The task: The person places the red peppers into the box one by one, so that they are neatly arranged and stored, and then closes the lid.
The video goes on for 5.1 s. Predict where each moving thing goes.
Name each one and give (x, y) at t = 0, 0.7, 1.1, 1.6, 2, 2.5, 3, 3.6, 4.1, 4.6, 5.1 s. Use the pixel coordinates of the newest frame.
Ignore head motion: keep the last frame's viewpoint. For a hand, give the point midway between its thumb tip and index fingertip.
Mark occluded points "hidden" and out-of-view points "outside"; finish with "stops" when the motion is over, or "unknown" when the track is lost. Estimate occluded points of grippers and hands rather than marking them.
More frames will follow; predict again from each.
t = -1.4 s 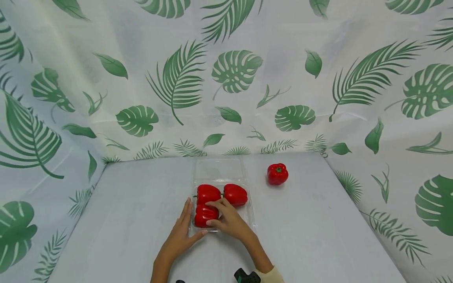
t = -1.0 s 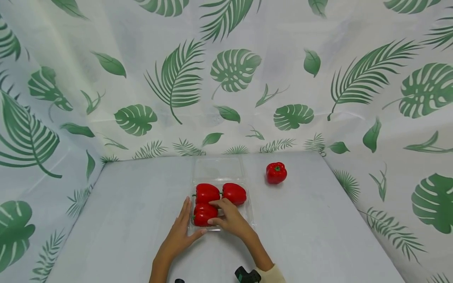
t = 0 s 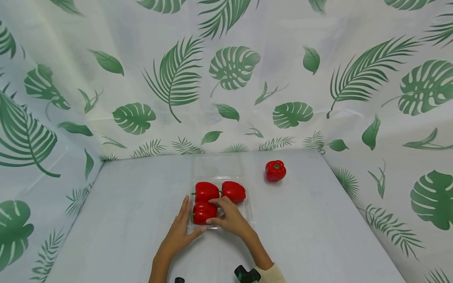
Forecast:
right hand: (216, 212) (216, 211) (216, 211) (218, 211) (219, 211) (222, 209) (252, 185) (280, 175) stops

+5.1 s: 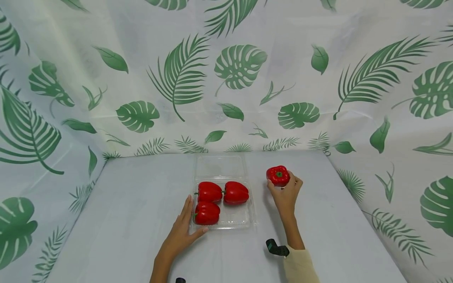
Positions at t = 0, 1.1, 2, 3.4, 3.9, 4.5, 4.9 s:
red bell pepper: (278, 176) (264, 181) (250, 193) (239, 210) stops
right hand: (285, 176) (274, 179) (256, 190) (242, 209) stops

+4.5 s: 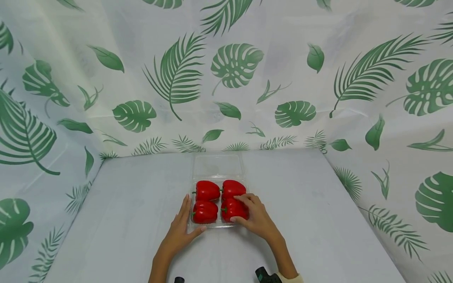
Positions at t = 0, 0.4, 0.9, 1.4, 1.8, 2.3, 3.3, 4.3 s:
clear plastic box lid: (218, 164) (218, 164) (218, 164) (218, 164) (218, 164) (218, 164) (218, 163) (219, 155)
right hand: (240, 208) (240, 209) (239, 210) (240, 208) (254, 187) (262, 176) (253, 169) (256, 171)

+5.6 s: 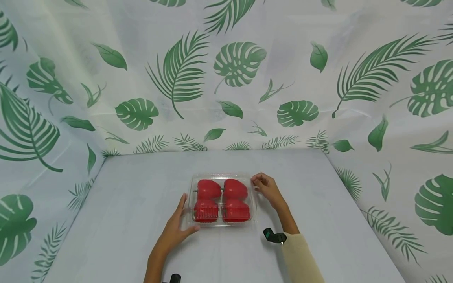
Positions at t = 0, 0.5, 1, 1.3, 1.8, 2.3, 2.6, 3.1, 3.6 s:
left hand: (200, 209) (201, 210) (202, 210) (202, 210) (202, 211) (202, 210) (200, 210) (198, 218) (201, 222)
right hand: (260, 180) (259, 183) (264, 199) (263, 218) (263, 222) stops

